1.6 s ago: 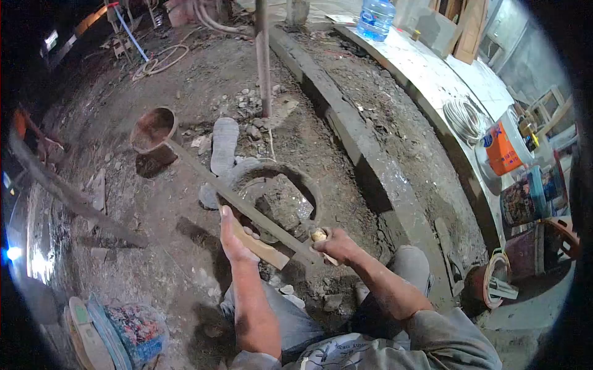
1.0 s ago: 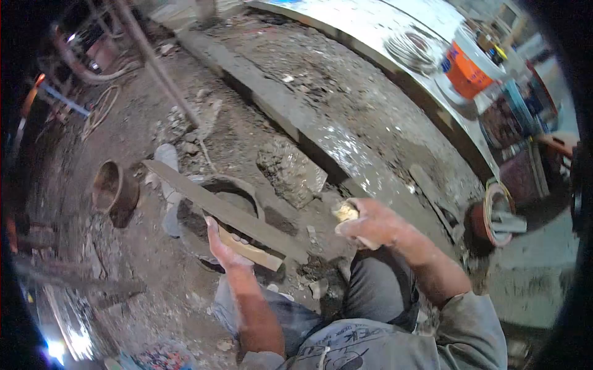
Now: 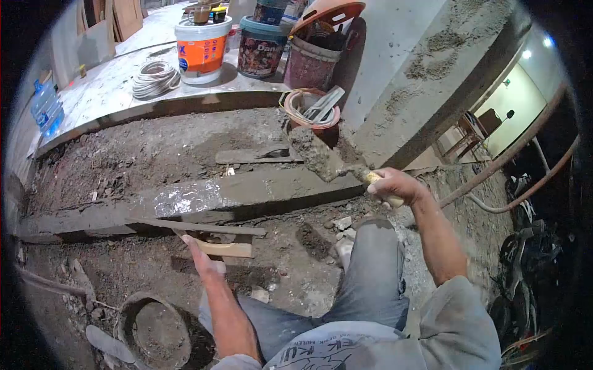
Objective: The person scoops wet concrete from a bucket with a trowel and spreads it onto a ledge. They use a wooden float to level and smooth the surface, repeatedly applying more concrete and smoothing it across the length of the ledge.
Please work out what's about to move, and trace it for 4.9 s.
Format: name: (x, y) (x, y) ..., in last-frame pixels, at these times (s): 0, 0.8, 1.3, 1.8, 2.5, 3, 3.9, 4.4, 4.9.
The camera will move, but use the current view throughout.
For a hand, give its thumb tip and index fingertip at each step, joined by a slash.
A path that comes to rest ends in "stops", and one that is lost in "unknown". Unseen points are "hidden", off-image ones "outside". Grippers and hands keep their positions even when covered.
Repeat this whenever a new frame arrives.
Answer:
metal trowel with wooden handle: (329, 164) (342, 170) (337, 171) (332, 176) (328, 169) (317, 181) (349, 175) (321, 177) (334, 173)
long float with pale wooden handle: (206, 233) (318, 211) (325, 195) stops
left hand: (184, 238)/(191, 226) (326, 211)/(324, 212) (334, 195)/(333, 197) stops
right hand: (371, 192)/(368, 186) (369, 176)/(361, 174) (367, 175)/(359, 171) (361, 180)/(354, 172) (354, 179)/(351, 173) (346, 184)/(341, 177) (365, 178)/(368, 171) (338, 175)/(344, 171) (349, 171)/(357, 170)

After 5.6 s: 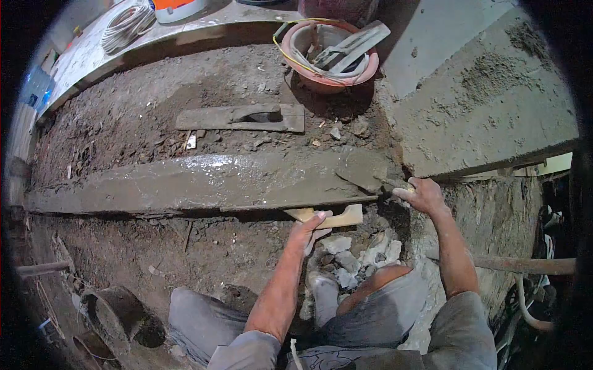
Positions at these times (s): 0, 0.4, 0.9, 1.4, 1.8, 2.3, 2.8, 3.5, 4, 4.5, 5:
metal trowel with wooden handle: (372, 176) (362, 179) (355, 178) (381, 172) (375, 172) (372, 168) (359, 179) (332, 161) (314, 176) (356, 180) (345, 176)
right hand: (395, 193)/(411, 190) (376, 193)/(391, 189) (383, 189)/(397, 188) (405, 195)/(424, 192) (400, 195)/(420, 188) (398, 190)/(418, 181) (393, 194)/(410, 180) (367, 182)/(382, 179) (347, 185)/(364, 175) (382, 190)/(397, 187) (376, 186)/(389, 184)

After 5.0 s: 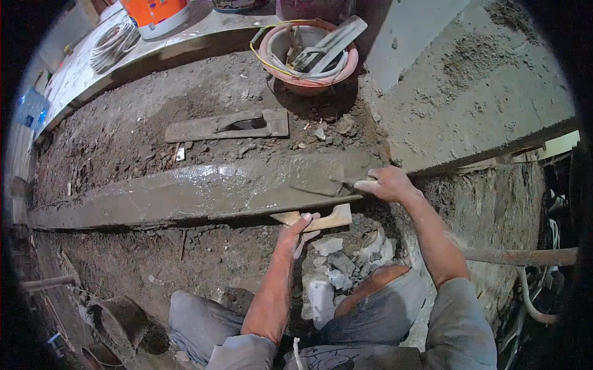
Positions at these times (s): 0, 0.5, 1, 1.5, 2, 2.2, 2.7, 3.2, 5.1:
metal trowel with wooden handle: (327, 178) (363, 171) (338, 179) (352, 165) (377, 146) (369, 149) (353, 186) (318, 188) (201, 173)
long float with pale wooden handle: (298, 212) (299, 212) (300, 212) (311, 210) (351, 242) (335, 251) (210, 223) (174, 217) (126, 231)
left hand: (307, 215)/(313, 211) (308, 216)/(313, 211) (310, 216)/(312, 211) (324, 214)/(327, 211) (370, 257)/(367, 257) (356, 274)/(354, 266) (229, 246)/(230, 243) (186, 230)/(191, 229) (129, 232)/(143, 235)
right hand: (359, 186)/(374, 182) (392, 189)/(404, 192) (362, 186)/(378, 185) (383, 185)/(394, 190) (406, 183)/(414, 188) (400, 188)/(406, 194) (366, 213)/(379, 224) (322, 216)/(337, 230) (214, 240)/(232, 226)

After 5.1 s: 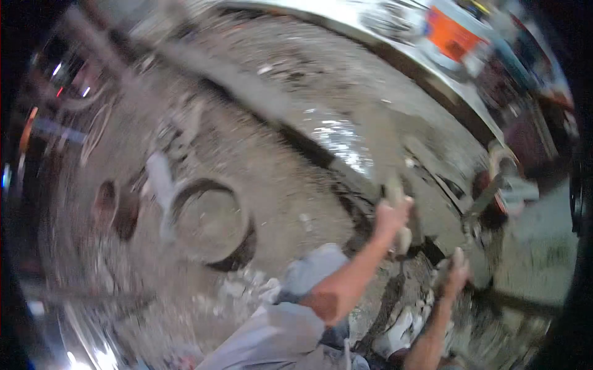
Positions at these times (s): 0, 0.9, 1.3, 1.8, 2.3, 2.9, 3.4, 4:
metal trowel with wooden handle: (474, 217) (205, 228) (202, 241) (194, 231) (198, 226) (212, 223) (262, 210) (489, 271)
long float with pale wooden handle: (394, 190) (309, 176) (274, 197) (281, 192) (300, 195) (320, 201) (365, 216) (444, 285)
left hand: (411, 199)/(403, 206) (334, 200)/(324, 208) (299, 207)/(294, 222) (306, 206)/(296, 219) (321, 211)/(339, 216) (336, 233)/(349, 219) (383, 242)/(385, 232) (444, 298)/(444, 296)
right hand: (452, 253)/(454, 252) (216, 226)/(219, 223) (214, 247)/(220, 243) (210, 248)/(231, 243) (220, 240)/(242, 231) (237, 237)/(262, 236) (307, 235)/(328, 224) (494, 299)/(495, 294)

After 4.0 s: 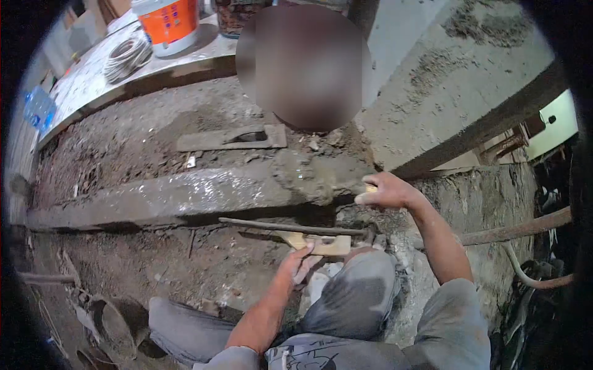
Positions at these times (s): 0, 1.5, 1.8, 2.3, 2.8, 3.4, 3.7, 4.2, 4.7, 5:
metal trowel with wooden handle: (320, 182) (371, 190) (341, 195) (357, 197) (354, 191) (327, 202) (368, 197) (327, 207) (326, 201) (298, 177)
long float with pale wooden handle: (298, 232) (328, 217) (322, 219) (305, 232) (305, 230) (297, 234) (302, 233) (294, 233) (288, 231) (270, 229)
left hand: (309, 244)/(314, 239) (348, 225)/(348, 221) (342, 232)/(346, 229) (322, 244)/(324, 241) (326, 244)/(329, 241) (319, 248)/(319, 246) (315, 249)/(315, 245) (308, 247)/(308, 243) (306, 246)/(306, 242) (284, 238)/(286, 232)
right hand: (359, 203)/(365, 191) (382, 210)/(389, 210) (353, 221)/(363, 218) (359, 220)/(369, 222) (358, 217)/(371, 214) (343, 225)/(351, 219) (368, 228)/(375, 230) (345, 229)/(355, 223) (342, 220)/(353, 215) (324, 202)/(337, 189)

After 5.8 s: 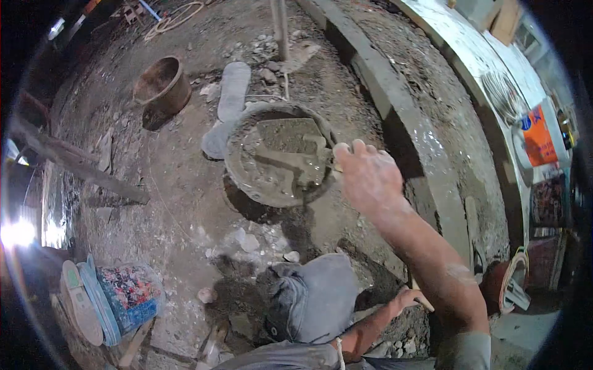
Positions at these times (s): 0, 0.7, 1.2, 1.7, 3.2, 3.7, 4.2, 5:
metal trowel with wooden handle: (301, 140) (278, 172) (276, 156) (384, 180) (455, 363) (457, 359) (456, 356) (454, 361)
long float with pale wooden handle: (412, 282) (377, 257) (346, 235) (382, 235) (442, 344) (442, 345) (440, 340) (437, 336)
left hand: (414, 299)/(416, 293) (399, 264)/(401, 260) (383, 246)/(384, 243) (408, 260)/(411, 255) (431, 356)/(432, 352) (430, 357)/(431, 355) (429, 353)/(429, 350) (427, 347)/(427, 344)
right hand: (348, 170)/(347, 157) (290, 190)/(306, 181) (307, 185)/(324, 179) (424, 231)/(426, 222) outside (446, 369)/outside stops

